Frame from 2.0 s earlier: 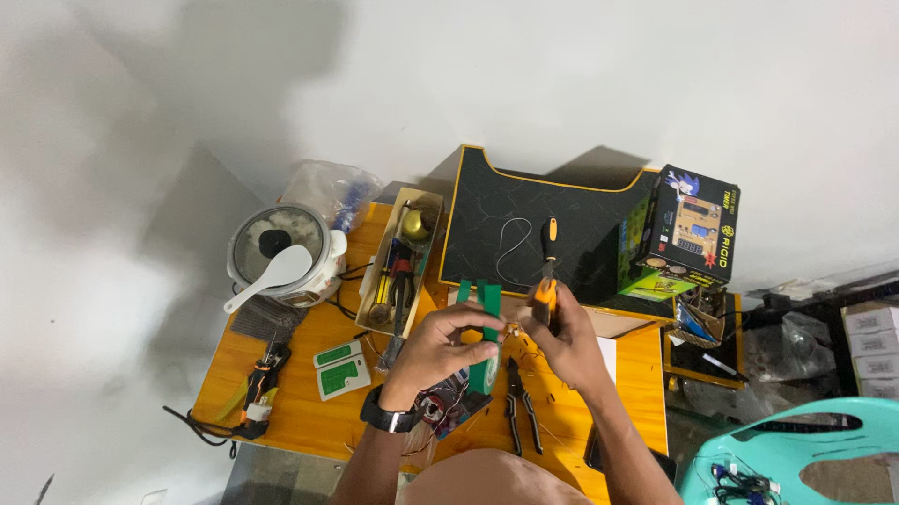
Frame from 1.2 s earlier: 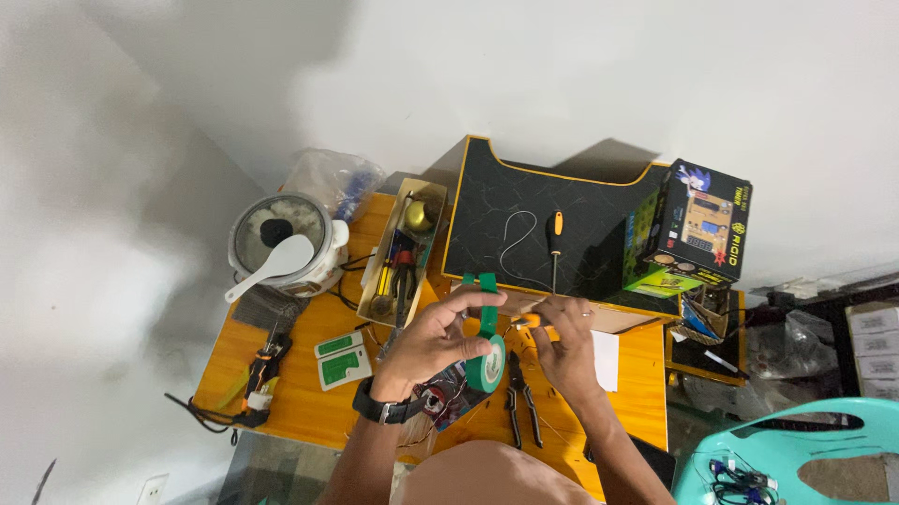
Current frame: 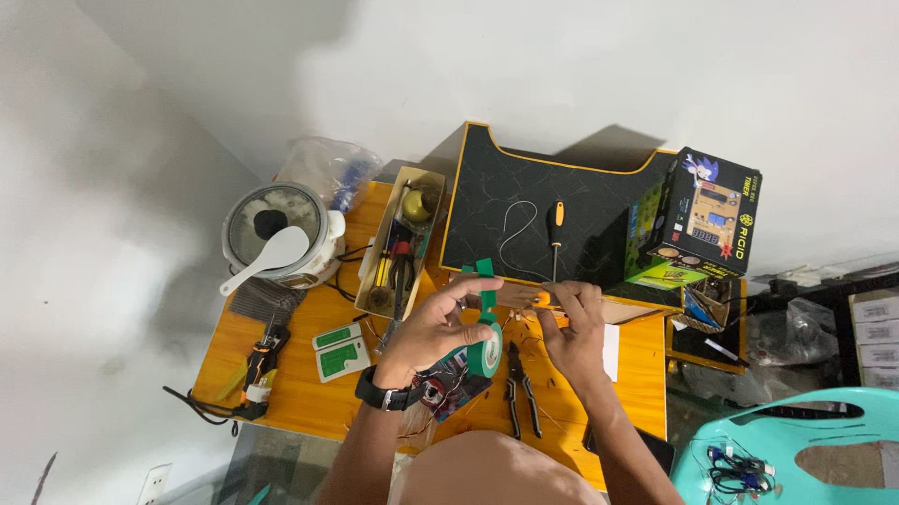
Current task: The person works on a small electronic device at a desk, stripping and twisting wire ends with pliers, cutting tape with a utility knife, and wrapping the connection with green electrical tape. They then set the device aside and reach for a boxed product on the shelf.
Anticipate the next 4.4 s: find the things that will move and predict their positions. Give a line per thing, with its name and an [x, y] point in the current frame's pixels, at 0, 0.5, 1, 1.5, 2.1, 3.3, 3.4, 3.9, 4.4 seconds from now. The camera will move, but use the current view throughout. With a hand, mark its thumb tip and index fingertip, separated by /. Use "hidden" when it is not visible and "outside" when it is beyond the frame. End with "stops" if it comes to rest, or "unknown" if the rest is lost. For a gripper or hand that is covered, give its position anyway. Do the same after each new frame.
green electrical tape roll: [485, 351] [487, 352] [480, 353] [486, 226] [482, 205] stops
orange utility knife: [545, 300] [544, 302] [539, 300] [581, 242] [590, 255] stops
strip of green tape: [487, 285] [489, 284] [479, 273] [470, 167] [493, 327] [492, 286] [491, 286] [502, 285] [502, 285]
twisted red, black and white wires: hidden hidden hidden [453, 382] [453, 382] [453, 382] [435, 393] [360, 439] [346, 435]
left hand: [493, 338]/[500, 288] [494, 336]/[501, 286] [490, 342]/[494, 272] [503, 211]/[477, 153] [483, 346]/[462, 278] [360, 387]/[359, 376] [356, 387]/[356, 378] [347, 418]/[341, 437] [354, 405]/[351, 410]
right hand: [542, 313]/[545, 291] [545, 314]/[542, 288] [544, 307]/[545, 283] [573, 267]/[594, 236] [492, 322]/[487, 315] [498, 274]/[499, 292] [496, 277]/[497, 299] [371, 364]/[378, 353] [378, 359]/[384, 353]

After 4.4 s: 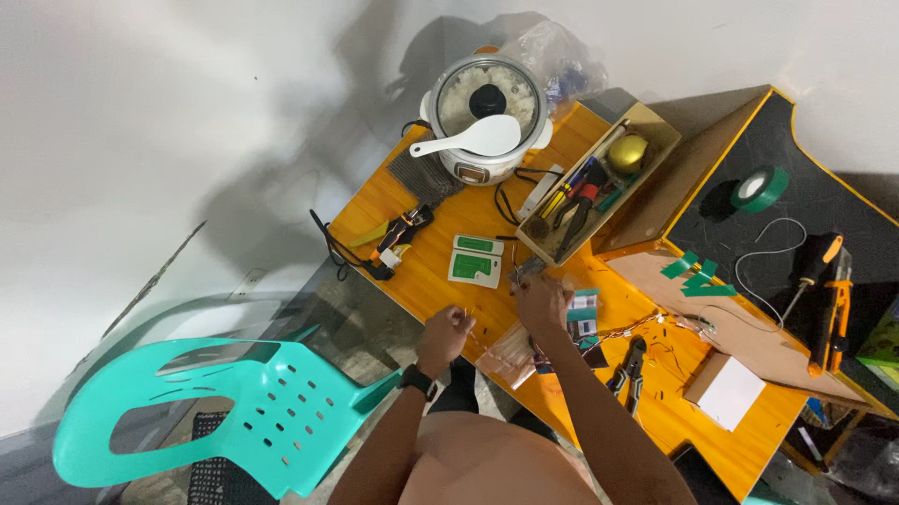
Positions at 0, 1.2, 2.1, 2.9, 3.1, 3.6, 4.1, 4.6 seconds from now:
twisted red, black and white wires: [494, 353] [872, 420] outside outside outside outside outside outside
left hand: [475, 317]/[465, 319] [844, 351]/[839, 346] outside outside outside outside outside/[893, 422] outside/[891, 421]
right hand: [517, 287]/[522, 283] [714, 397]/[726, 387] outside outside outside outside outside outside

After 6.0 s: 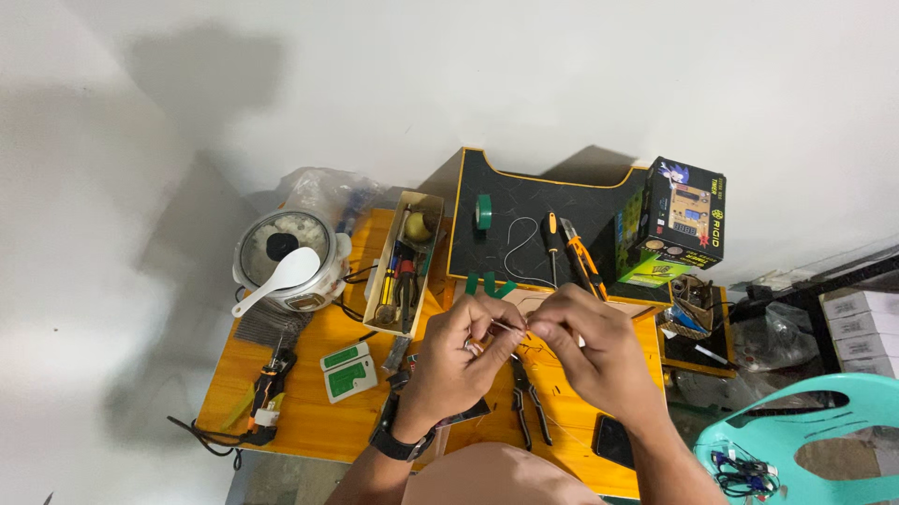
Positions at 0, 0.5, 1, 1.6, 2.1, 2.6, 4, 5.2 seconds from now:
twisted red, black and white wires: [504, 328] [505, 325] [514, 324] [523, 328] [507, 325] [502, 335] [514, 336] [521, 339]
left hand: [519, 332]/[480, 335] [509, 327]/[478, 323] [514, 323]/[499, 314] [518, 328]/[524, 318] [507, 324]/[497, 320] [515, 339]/[507, 329] [522, 343]/[499, 344] [526, 345]/[503, 347]
right hand: [537, 327]/[538, 323] [531, 333]/[533, 316] [551, 305]/[554, 329] [544, 319]/[546, 315] [538, 331]/[533, 323] [531, 330]/[533, 319] [537, 337]/[537, 331] [538, 325]/[550, 349]

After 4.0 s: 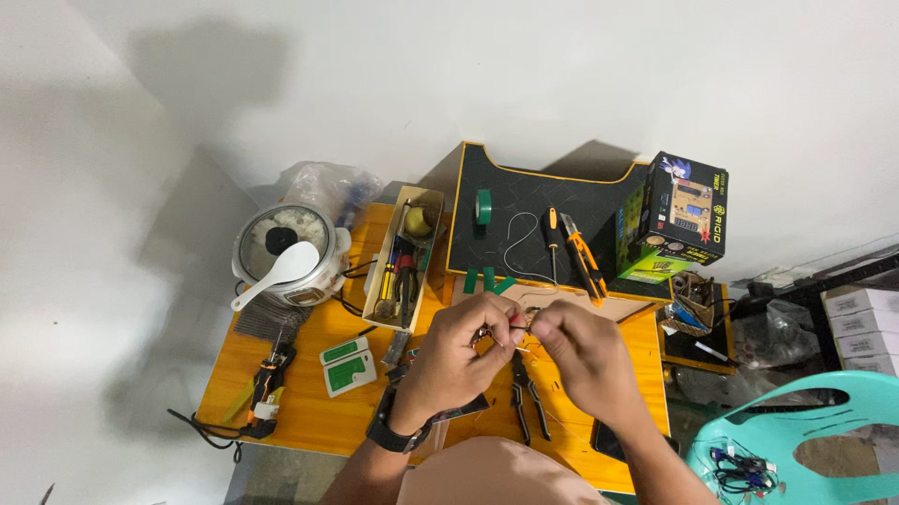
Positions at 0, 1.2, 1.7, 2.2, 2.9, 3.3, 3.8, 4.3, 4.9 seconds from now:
twisted red, black and white wires: [515, 331] [523, 334] [515, 338] [507, 331] stops
left hand: [523, 338]/[500, 339] [527, 341]/[504, 341] [527, 340]/[511, 335] [516, 328]/[506, 319] [523, 327]/[512, 312] [518, 328]/[503, 312] [522, 328]/[506, 314] [520, 331]/[506, 323] [518, 332]/[501, 323]
right hand: [539, 332]/[539, 327] [540, 321]/[551, 345] [545, 313]/[545, 320] [533, 327]/[535, 317] [546, 328]/[546, 329] [541, 346]/[549, 320] [536, 343]/[535, 336] [522, 348]/[522, 343] [532, 333]/[536, 335]

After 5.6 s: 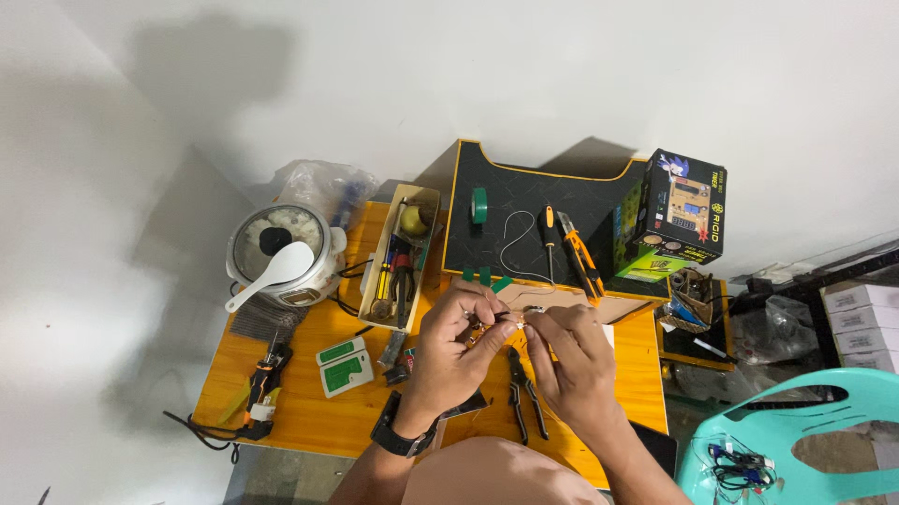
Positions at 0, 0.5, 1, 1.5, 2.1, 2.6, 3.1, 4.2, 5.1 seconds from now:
strip of green tape: [500, 285] [500, 285] [500, 285] [500, 285] [500, 285] [500, 285] [500, 285] [472, 323] [465, 314]
twisted red, black and white wires: [500, 320] [496, 319] [486, 311] [485, 331] [483, 348] [481, 359] [470, 366] [466, 349] [473, 359]
left hand: [511, 324]/[492, 317] [508, 325]/[489, 312] [488, 316]/[481, 293] [483, 335]/[477, 324] [470, 342]/[470, 338] [477, 365]/[480, 358] [465, 370]/[464, 370] [461, 349]/[461, 348] [468, 344]/[470, 344]
right hand: [531, 331]/[532, 321] [533, 344]/[539, 325] [535, 328]/[523, 334] [492, 343]/[493, 338] [514, 360]/[515, 343] [495, 367]/[491, 351] [474, 365]/[476, 359] [484, 335]/[479, 330] [479, 340]/[482, 316]

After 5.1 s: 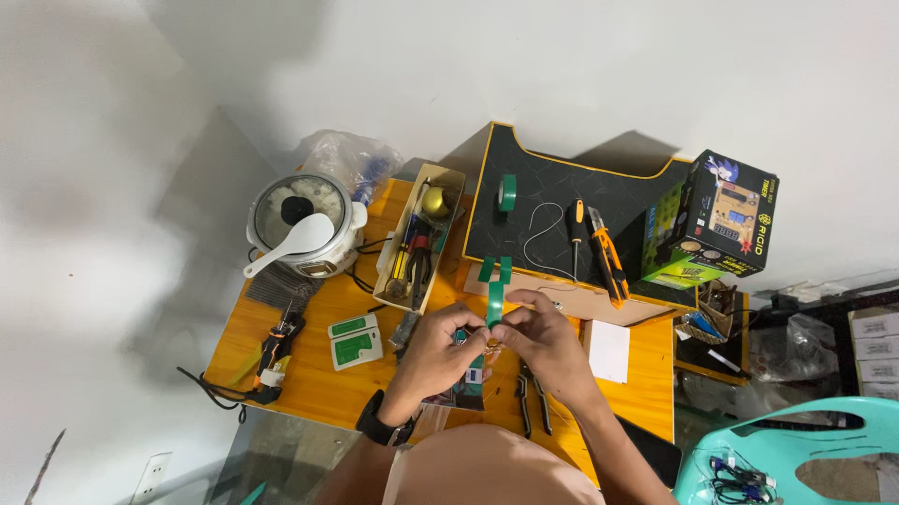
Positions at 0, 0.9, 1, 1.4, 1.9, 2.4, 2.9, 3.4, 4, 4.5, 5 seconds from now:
strip of green tape: [494, 303] [495, 347] [497, 353] [490, 350] [494, 340] [505, 319] [502, 299] [508, 341] [506, 346] [515, 324] [522, 318]
twisted red, black and white wires: [492, 348] [493, 367] [487, 362] [474, 359] [491, 352] [503, 347] [501, 344] [517, 365] [494, 352] [506, 360] [516, 360]
left hand: [489, 333]/[490, 333] [483, 344]/[486, 344] [487, 339]/[496, 345] [480, 332]/[489, 337] [490, 328]/[487, 339] [493, 328]/[489, 328] [492, 328]/[486, 330] [495, 336]/[497, 322] [495, 330]/[497, 341] [498, 330]/[493, 334] [506, 339]/[493, 339]
right hand: [499, 330]/[504, 305] [512, 353]/[511, 333] [512, 358]/[509, 339] [520, 357]/[490, 338] [506, 342]/[496, 330] [510, 329]/[502, 326] [506, 322]/[520, 303] [514, 332]/[507, 343] [521, 362]/[514, 342] [535, 327]/[518, 304] [515, 318]/[512, 318]

